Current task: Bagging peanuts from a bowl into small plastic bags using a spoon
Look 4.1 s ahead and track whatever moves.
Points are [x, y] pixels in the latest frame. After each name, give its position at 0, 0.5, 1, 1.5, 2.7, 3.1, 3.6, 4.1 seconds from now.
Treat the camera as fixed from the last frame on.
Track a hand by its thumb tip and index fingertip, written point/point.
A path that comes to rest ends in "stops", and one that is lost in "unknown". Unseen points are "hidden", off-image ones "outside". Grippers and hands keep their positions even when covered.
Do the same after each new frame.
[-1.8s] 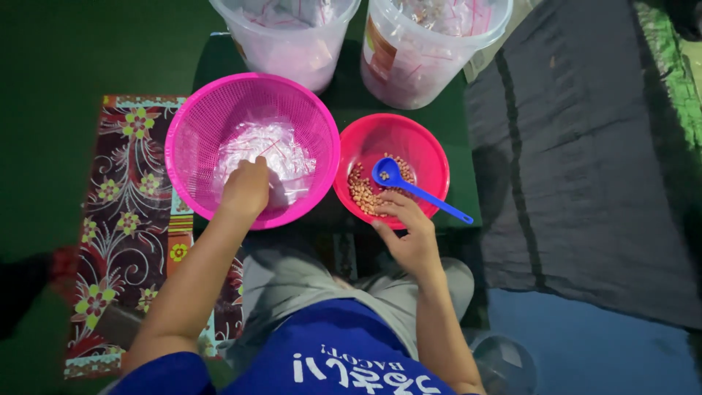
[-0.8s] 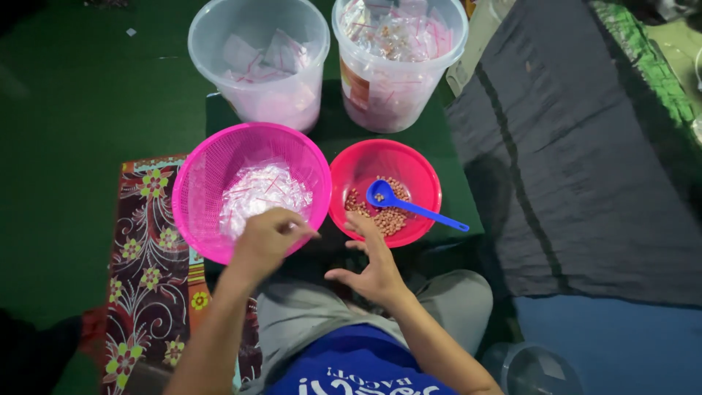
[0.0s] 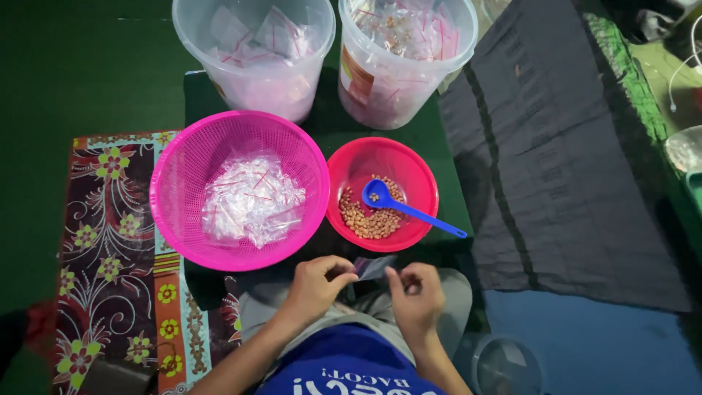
small clear zip bag: [373, 267] [354, 266] [374, 275] [371, 288] [355, 236] [362, 199] [359, 203] [364, 194]
left hand: [357, 277]/[355, 269] [369, 286]/[361, 288] [362, 283]/[365, 283] [366, 304]/[361, 302] [354, 245]/[348, 245] [359, 209]/[355, 204] [360, 213]/[353, 205] [360, 188]/[353, 192]
right hand: [387, 270]/[399, 275] [364, 284]/[367, 280] [374, 285]/[374, 288] [430, 259]/[446, 247] [459, 225]/[451, 218] [465, 230]/[457, 221] [455, 227]/[447, 219] [455, 222]/[451, 215]

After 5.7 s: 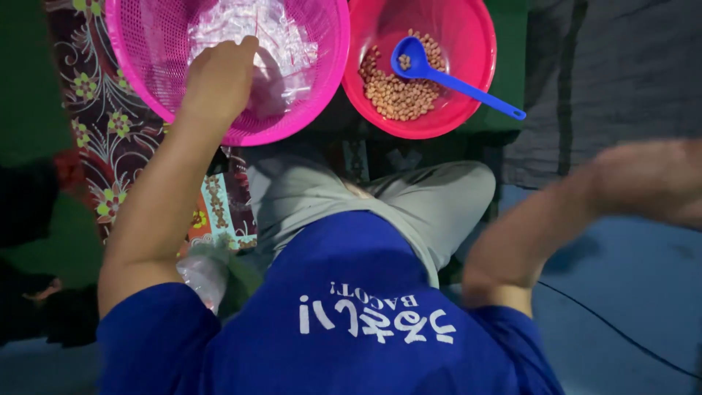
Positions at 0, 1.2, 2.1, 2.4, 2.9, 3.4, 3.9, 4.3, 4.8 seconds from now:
blue plastic spoon: [450, 81] [450, 81] [450, 81] [450, 81] [450, 81] [452, 81] [439, 89] [495, 88] [442, 92]
small clear zip bag: [265, 75] [394, 168] [385, 156] [387, 166] [394, 184] [384, 183] [383, 158] [393, 73] [397, 70]
left hand: [227, 77]/[246, 53] [387, 169]/[394, 164] [385, 181]/[387, 178] [378, 169]/[379, 168] [376, 197]/[376, 198] [369, 196]/[371, 195] [375, 167]/[377, 163] [393, 82]/[385, 78] [396, 78]/[385, 71]
right hand: [658, 143]/[677, 156] [400, 172]/[399, 169] [393, 172]/[394, 165] [395, 173]/[395, 169] [414, 182]/[410, 178] [501, 96]/[501, 89] [494, 94]/[479, 87] [555, 139]/[548, 117] [480, 156]/[477, 143]

